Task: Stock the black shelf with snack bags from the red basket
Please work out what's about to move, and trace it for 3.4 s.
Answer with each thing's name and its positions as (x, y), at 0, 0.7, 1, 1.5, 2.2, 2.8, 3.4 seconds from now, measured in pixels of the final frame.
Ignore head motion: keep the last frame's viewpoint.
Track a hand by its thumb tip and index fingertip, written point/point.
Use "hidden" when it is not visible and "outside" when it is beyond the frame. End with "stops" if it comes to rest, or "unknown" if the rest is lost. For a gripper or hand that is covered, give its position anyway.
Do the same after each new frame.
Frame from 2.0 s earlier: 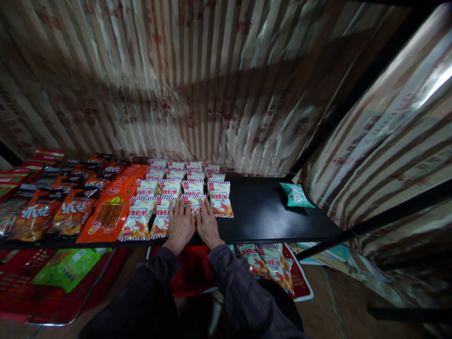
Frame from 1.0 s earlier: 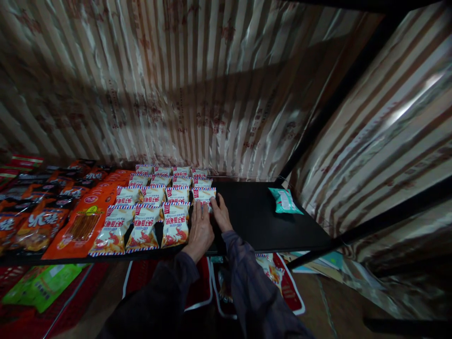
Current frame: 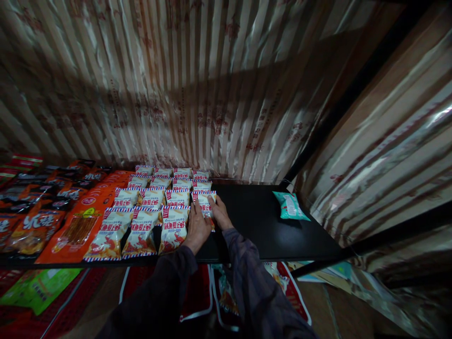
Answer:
left hand: (205, 218)/(197, 200) (204, 218)/(196, 200) (206, 220)/(196, 202) (211, 216)/(207, 196) (208, 191)/(203, 183) (208, 192)/(202, 184) (217, 241)/(221, 233)
right hand: (209, 196)/(208, 196) (208, 197)/(208, 196) (210, 198)/(213, 194) (225, 190)/(217, 187) (218, 182)/(209, 183) (218, 182)/(211, 184) (222, 236)/(215, 228)

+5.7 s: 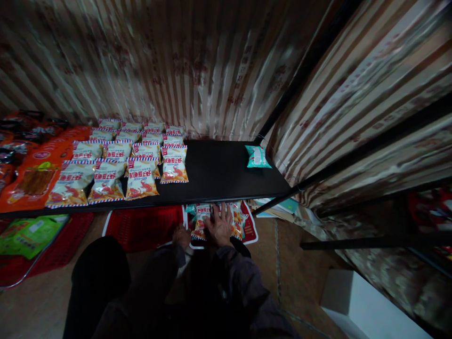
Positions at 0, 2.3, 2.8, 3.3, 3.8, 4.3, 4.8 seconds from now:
white shrimp snack bag with striped edges: (203, 221) (181, 229) (184, 229) (183, 228) (185, 233) (182, 228) (182, 221)
left hand: (189, 230)/(184, 225) (180, 227)/(178, 215) (180, 222)/(180, 221) (178, 223)/(177, 219) (173, 220)/(176, 224) (167, 223)/(171, 219) (164, 229)/(170, 225)
right hand: (206, 219)/(213, 206) (193, 216)/(195, 218) unknown

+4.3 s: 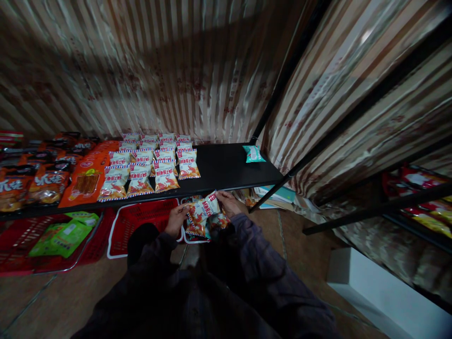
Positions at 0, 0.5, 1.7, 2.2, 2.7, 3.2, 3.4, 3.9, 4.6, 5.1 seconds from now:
white shrimp snack bag with striped edges: (203, 209) (204, 199) (202, 192) (199, 184) (194, 182) (195, 186) (193, 188) (194, 188) (202, 181) (199, 183)
left hand: (191, 206)/(192, 206) (192, 205)/(194, 206) (194, 203)/(192, 205) (194, 197)/(192, 197) (192, 190)/(191, 190) (191, 185)/(191, 183) (188, 177)/(188, 177) (189, 174)/(187, 176) (190, 174)/(190, 176) (191, 176)/(192, 180)
right hand: (215, 194)/(216, 195) (211, 179)/(214, 181) (216, 175)/(218, 174) (206, 191)/(207, 184) (204, 193)/(204, 185) (204, 196)/(205, 188) (203, 200)/(203, 192) (203, 201)/(204, 193) (211, 199)/(209, 187) (206, 208)/(197, 193)

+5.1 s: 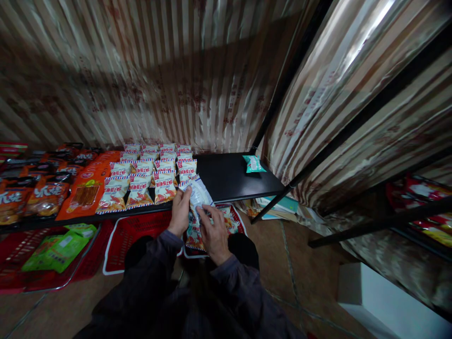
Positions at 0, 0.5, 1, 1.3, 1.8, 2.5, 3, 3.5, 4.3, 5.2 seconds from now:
white shrimp snack bag with striped edges: (198, 196) (193, 206) (196, 217) (197, 217) (200, 216) (194, 195) (194, 202) (186, 203) (195, 208) (192, 201)
left hand: (191, 188)/(192, 192) (184, 196)/(186, 197) (190, 200)/(193, 201) (192, 200)/(195, 202) (199, 207)/(200, 201) (190, 186)/(189, 185) (182, 181)/(185, 191) (174, 183)/(178, 189) (186, 198)/(192, 198) (190, 207)/(191, 200)
right hand: (206, 222)/(197, 207) (211, 207)/(211, 196) (209, 195)/(206, 197) (210, 196)/(209, 198) (210, 195)/(211, 196) (198, 220)/(200, 219) (190, 223)/(195, 228) (200, 224)/(201, 220) (208, 192)/(208, 195) (204, 197)/(206, 190)

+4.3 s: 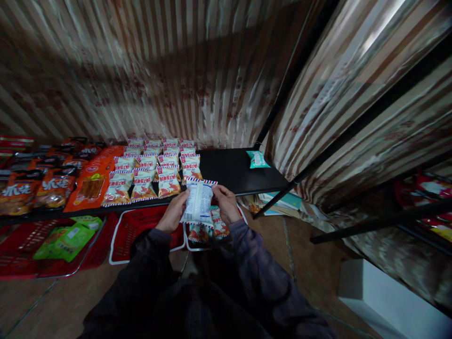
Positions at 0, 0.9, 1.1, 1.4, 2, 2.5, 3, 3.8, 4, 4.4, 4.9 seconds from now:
white shrimp snack bag with striped edges: (198, 202) (196, 195) (192, 192) (192, 192) (193, 191) (200, 187) (209, 187) (199, 197) (200, 199) (205, 194) (205, 200)
left hand: (190, 192)/(196, 192) (194, 201)/(195, 194) (192, 198)/(192, 190) (192, 197)/(191, 190) (193, 197)/(193, 190) (192, 196)/(196, 188) (199, 198)/(197, 192) (194, 189)/(194, 189) (194, 190)/(194, 188) (200, 198)/(198, 193) (199, 203)/(198, 195)
right hand: (212, 186)/(211, 190) (207, 191)/(210, 185) (204, 197)/(206, 188) (204, 199)/(208, 186) (207, 201)/(199, 190) (206, 199)/(204, 188) (213, 199)/(213, 190) (203, 208)/(205, 192) (202, 211)/(204, 195) (206, 204)/(208, 193) (213, 194)/(211, 191)

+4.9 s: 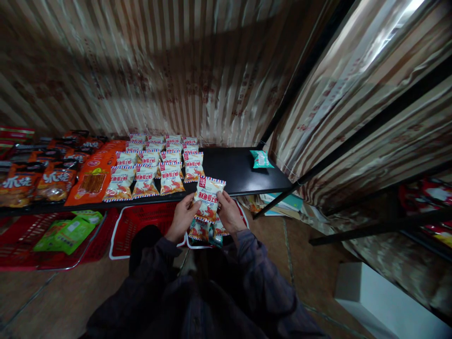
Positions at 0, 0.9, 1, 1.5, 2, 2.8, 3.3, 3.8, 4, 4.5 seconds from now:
white shrimp snack bag with striped edges: (208, 199) (209, 200) (209, 201) (209, 199) (211, 199) (205, 192) (208, 189) (206, 187) stops
left hand: (203, 201)/(201, 194) (198, 204)/(198, 197) (198, 205)/(197, 199) (199, 210)/(198, 202) (202, 215)/(203, 202) (200, 207)/(198, 197) (203, 206)/(200, 196) (201, 204)/(197, 195) (199, 203)/(196, 196) (198, 201)/(193, 191)
right hand: (217, 193)/(215, 189) (220, 186)/(218, 185) (220, 186)/(217, 184) (218, 184)/(216, 184) (219, 183)/(218, 183) (213, 201)/(214, 192) (215, 201)/(216, 192) (212, 198)/(215, 192) stops

